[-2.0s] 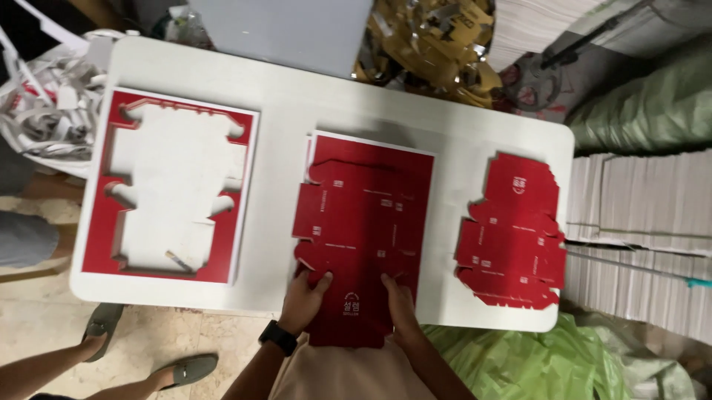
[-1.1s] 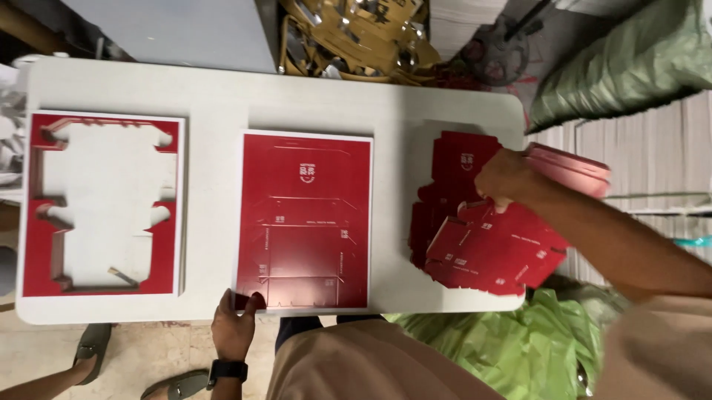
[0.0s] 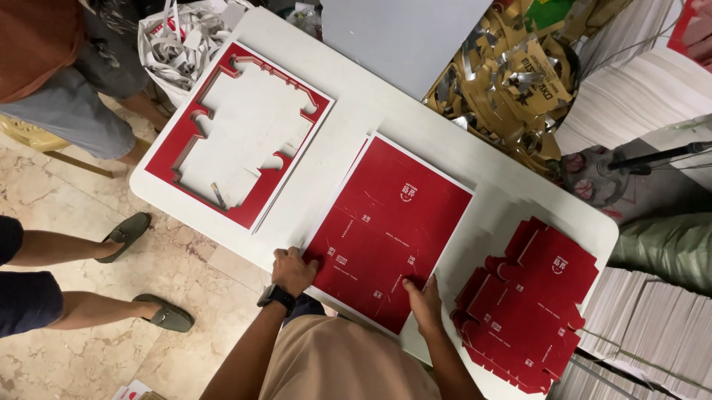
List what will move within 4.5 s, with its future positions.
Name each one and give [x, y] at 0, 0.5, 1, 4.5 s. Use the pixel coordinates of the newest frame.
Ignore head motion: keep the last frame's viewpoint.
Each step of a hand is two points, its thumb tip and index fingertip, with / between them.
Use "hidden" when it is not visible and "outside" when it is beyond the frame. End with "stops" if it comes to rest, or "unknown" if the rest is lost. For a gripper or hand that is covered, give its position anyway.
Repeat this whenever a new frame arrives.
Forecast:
bunch of red white-edged die-cut sheets: [387, 233] [386, 234] [395, 235] [364, 229]
left hand: [317, 261]/[297, 254] [321, 251]/[300, 253] [356, 262]/[331, 264] [198, 346]/[182, 351]
right hand: [404, 279]/[426, 270] [405, 279]/[426, 269] [431, 263]/[455, 262] unknown

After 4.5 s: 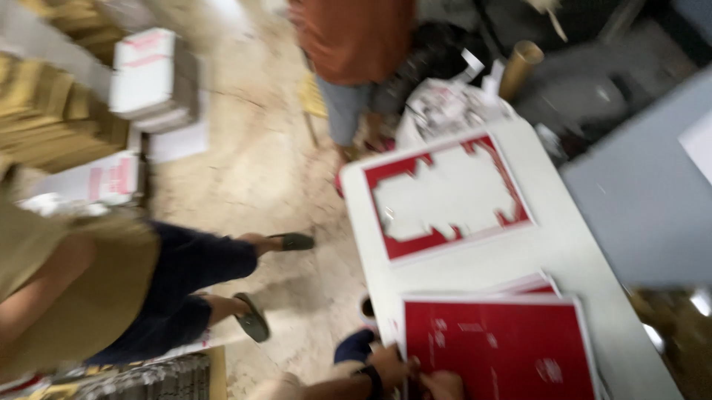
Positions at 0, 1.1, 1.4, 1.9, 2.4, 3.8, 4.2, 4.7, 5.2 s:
bunch of red white-edged die-cut sheets: [495, 353] [504, 371] [503, 373] [503, 377] [505, 381] [493, 390] [503, 388] [507, 395] [504, 397]
left hand: [294, 312]/[281, 304] [421, 374]/[402, 375] [418, 376]/[400, 374] [412, 382]/[393, 389] outside outside [440, 328]/[450, 304] [449, 340]/[434, 324] [436, 343]/[433, 330]

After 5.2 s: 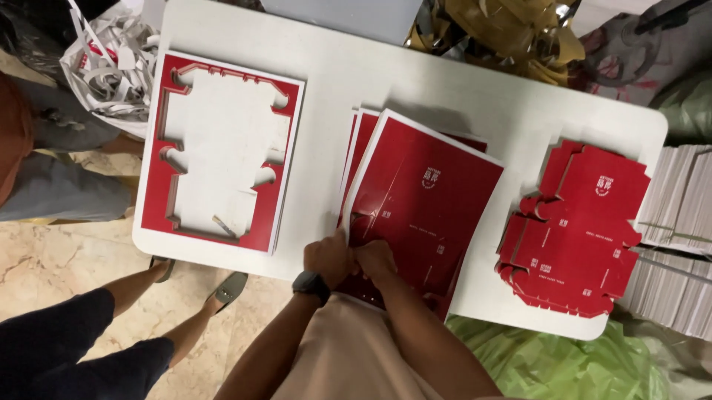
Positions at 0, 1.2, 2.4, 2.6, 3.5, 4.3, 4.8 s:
left hand: [349, 247]/[339, 240] [344, 270]/[316, 272] [332, 251]/[346, 258] [298, 248]/[315, 257] [376, 272]/[364, 262] [382, 265]/[371, 271] [375, 287]/[347, 256]
right hand: [345, 251]/[354, 264] [337, 279]/[354, 284] [367, 307]/[380, 308] [411, 283]/[416, 286] [428, 194]/[428, 189] [383, 272]/[387, 279] [449, 279]/[459, 282]

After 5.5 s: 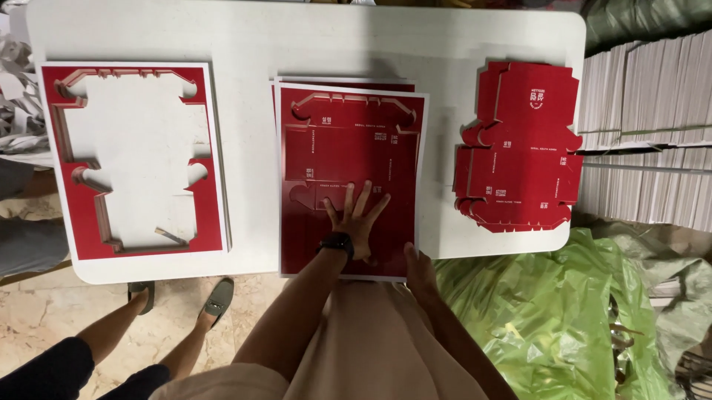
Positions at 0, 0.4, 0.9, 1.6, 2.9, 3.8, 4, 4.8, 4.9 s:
left hand: [370, 264]/[388, 194] [373, 258]/[390, 192] [378, 233]/[397, 165] [384, 229]/[396, 164] [398, 173]/[379, 124] [395, 195]/[386, 136] stops
right hand: [408, 242]/[406, 253] [409, 232]/[409, 245] [388, 218]/[398, 234] [415, 207]/[400, 225] [387, 197]/[412, 198] [388, 205]/[403, 202] [398, 194]/[409, 195] [396, 186]/[407, 199] [396, 186]/[405, 200]

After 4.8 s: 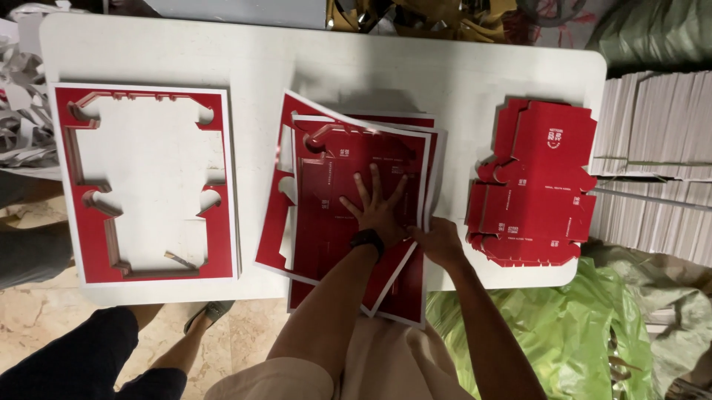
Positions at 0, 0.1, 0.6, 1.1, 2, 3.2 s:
bunch of red white-edged die-cut sheets: [356, 218] [355, 215] [365, 216] [369, 208] [369, 220] [365, 217]
left hand: [404, 232]/[403, 174] [407, 232]/[402, 174] [413, 233]/[404, 170] [306, 222]/[282, 207] [298, 255]/[288, 255] [309, 228]/[291, 220]
right hand: [409, 226]/[418, 238] [409, 226]/[416, 241] [417, 243]/[426, 246] [420, 220]/[440, 212] [437, 211]/[447, 201] [416, 221]/[441, 205]

